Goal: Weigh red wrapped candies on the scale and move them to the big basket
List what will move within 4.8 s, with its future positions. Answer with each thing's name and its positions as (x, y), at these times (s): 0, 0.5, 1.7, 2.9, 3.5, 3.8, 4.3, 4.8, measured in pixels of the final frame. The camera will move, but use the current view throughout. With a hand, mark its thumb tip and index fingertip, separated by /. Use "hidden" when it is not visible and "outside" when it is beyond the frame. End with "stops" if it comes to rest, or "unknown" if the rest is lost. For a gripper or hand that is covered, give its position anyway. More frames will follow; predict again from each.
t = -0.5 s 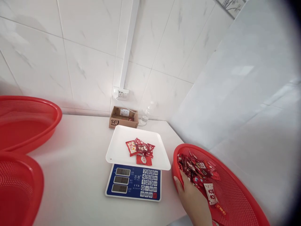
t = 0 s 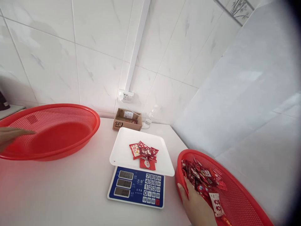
large red plastic basket: (48, 130) (68, 139) (67, 142) stops
bunch of red patterned candies: (144, 151) (144, 151) (148, 152) (136, 136) (91, 152) stops
red candy with cream picture: (135, 151) (135, 151) (135, 151) (135, 151) (135, 151) (135, 151) (141, 148) (148, 151)

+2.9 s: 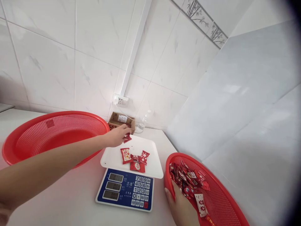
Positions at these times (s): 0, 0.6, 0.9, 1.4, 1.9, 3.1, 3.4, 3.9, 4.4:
bunch of red patterned candies: (127, 137) (84, 149) stops
red candy with cream picture: (126, 155) (126, 155) (126, 155) (132, 151) (139, 154) (85, 151) stops
small square red candy: (135, 158) (135, 158) (135, 158) (135, 158) (137, 158) (95, 138) stops
red packet with oval label: (137, 166) (137, 166) (137, 166) (137, 166) (137, 166) (139, 167) (140, 167) (137, 152) hidden
left hand: (128, 139)/(128, 136) (105, 145)/(110, 136) (119, 158)/(134, 157) (132, 153)/(132, 149) (138, 158)/(137, 152) unknown

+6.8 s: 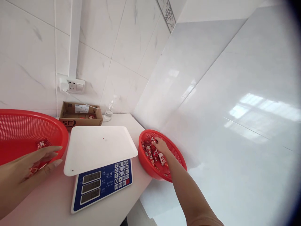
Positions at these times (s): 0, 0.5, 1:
handful of red wrapped candies: (153, 141) (118, 139) (110, 139)
right hand: (152, 141)/(152, 139) (117, 136)/(117, 135) (110, 134)/(110, 136)

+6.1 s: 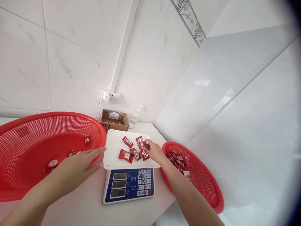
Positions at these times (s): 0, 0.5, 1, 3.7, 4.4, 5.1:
red candy with white label: (146, 145) (148, 146) (154, 143) (107, 159) (106, 158) (103, 151)
small orange-red candy: hidden hidden hidden hidden (150, 150) (154, 171)
left hand: (98, 159)/(104, 149) (97, 159)/(105, 149) (109, 160)/(113, 151) (112, 155)/(110, 145) (108, 153)/(110, 145) (107, 149)/(105, 133)
right hand: (144, 148)/(142, 143) (145, 149)/(142, 144) (149, 144)/(148, 139) (177, 159)/(176, 154) (148, 153)/(149, 145) (153, 170)/(154, 166)

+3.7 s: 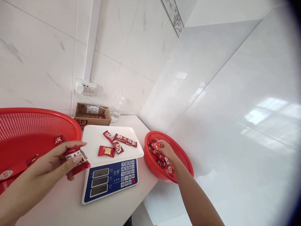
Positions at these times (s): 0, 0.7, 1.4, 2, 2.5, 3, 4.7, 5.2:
red candy with white label: (77, 159) (73, 160) (68, 152) (67, 151) (59, 148) (59, 151) hidden (61, 155)
small orange-red candy: hidden (132, 143) (135, 162) (121, 153) stops
left hand: (82, 155)/(81, 143) (75, 154)/(79, 143) (73, 149)/(71, 131) (71, 149)/(69, 130) (62, 145)/(57, 132) (58, 143)/(59, 137) unknown
right hand: (158, 147)/(157, 143) (129, 146)/(130, 138) (134, 161)/(136, 157) (132, 154)/(134, 149) (136, 162)/(136, 159) (135, 163)/(134, 160) (165, 157)/(167, 156) unknown

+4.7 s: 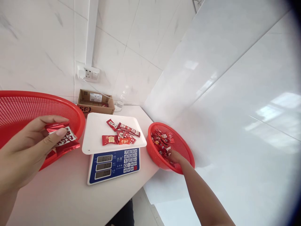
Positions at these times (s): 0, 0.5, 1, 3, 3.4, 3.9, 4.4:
red candy with white label: hidden (63, 139) (62, 139) (97, 171) (108, 183) (113, 179) (152, 158)

